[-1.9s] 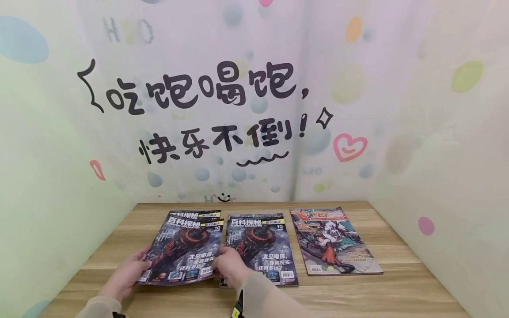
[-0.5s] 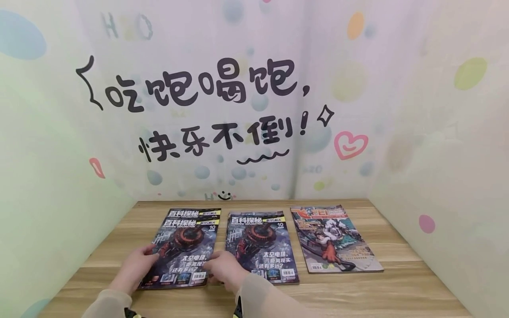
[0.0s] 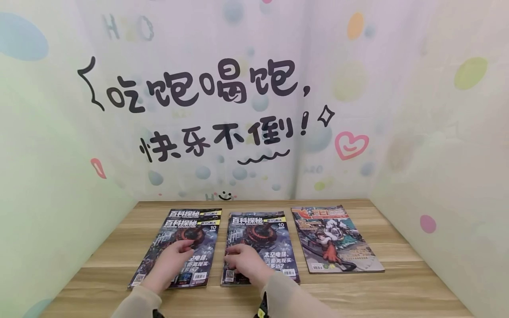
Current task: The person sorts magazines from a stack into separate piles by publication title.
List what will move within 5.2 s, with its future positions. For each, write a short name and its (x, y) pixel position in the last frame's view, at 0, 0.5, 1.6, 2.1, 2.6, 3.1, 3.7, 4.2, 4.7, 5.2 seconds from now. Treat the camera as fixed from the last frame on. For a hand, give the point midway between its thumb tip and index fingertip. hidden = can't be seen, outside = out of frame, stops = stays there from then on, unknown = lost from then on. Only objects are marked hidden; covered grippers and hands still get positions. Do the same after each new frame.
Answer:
left hand: (192, 246) (218, 244) (232, 248) (231, 254) stops
right hand: (225, 253) (252, 244) (290, 246) (287, 250) (287, 250) (286, 251) (288, 250) (287, 250) (288, 246) (288, 244)

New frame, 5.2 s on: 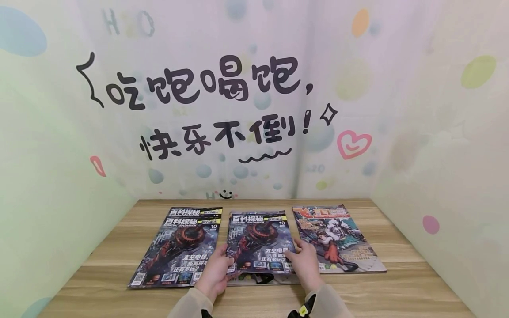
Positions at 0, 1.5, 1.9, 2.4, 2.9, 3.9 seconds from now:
dark blue science magazine: (260, 243) (261, 246) (261, 245) (261, 246) (260, 248) (250, 245)
left hand: (229, 252) (230, 246) (229, 248) (229, 249) (228, 249) (216, 246)

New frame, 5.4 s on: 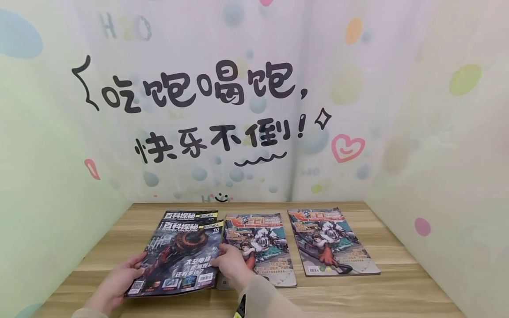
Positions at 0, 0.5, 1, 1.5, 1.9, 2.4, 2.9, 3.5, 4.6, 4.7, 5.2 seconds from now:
dark blue science magazine: (181, 256) (172, 262) (169, 265) stops
left hand: (146, 261) (139, 265) (136, 271) (142, 265) (170, 253) (208, 248) (227, 249) (228, 251) (226, 254) stops
right hand: (214, 253) (207, 263) (198, 269) (205, 264) (224, 255) (251, 246) (270, 244) (279, 247) (282, 249) stops

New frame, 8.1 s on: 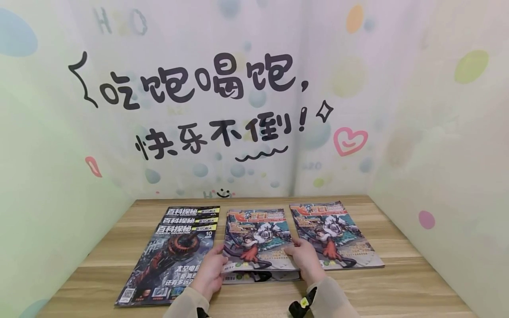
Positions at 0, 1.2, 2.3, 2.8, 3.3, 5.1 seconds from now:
colorful comic magazine with orange title: (258, 239) (259, 244) (259, 244) (259, 242) (269, 243) (337, 246)
left hand: (224, 251) (226, 250) (226, 252) (228, 250) (236, 251) unknown
right hand: (288, 242) (288, 245) (289, 245) (292, 244) (300, 242) (366, 248)

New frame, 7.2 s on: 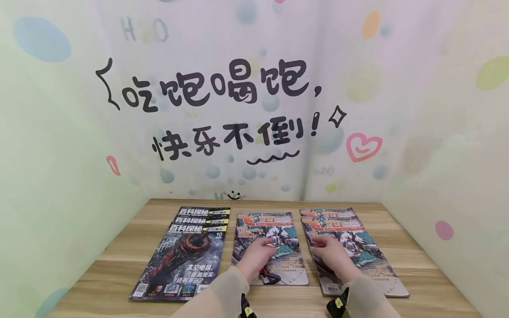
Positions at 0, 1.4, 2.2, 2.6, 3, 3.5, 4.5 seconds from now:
left hand: (274, 244) (243, 250) (241, 252) (237, 253) stops
right hand: (311, 244) (291, 251) (291, 251) (291, 251) (291, 250) (293, 250) (296, 251)

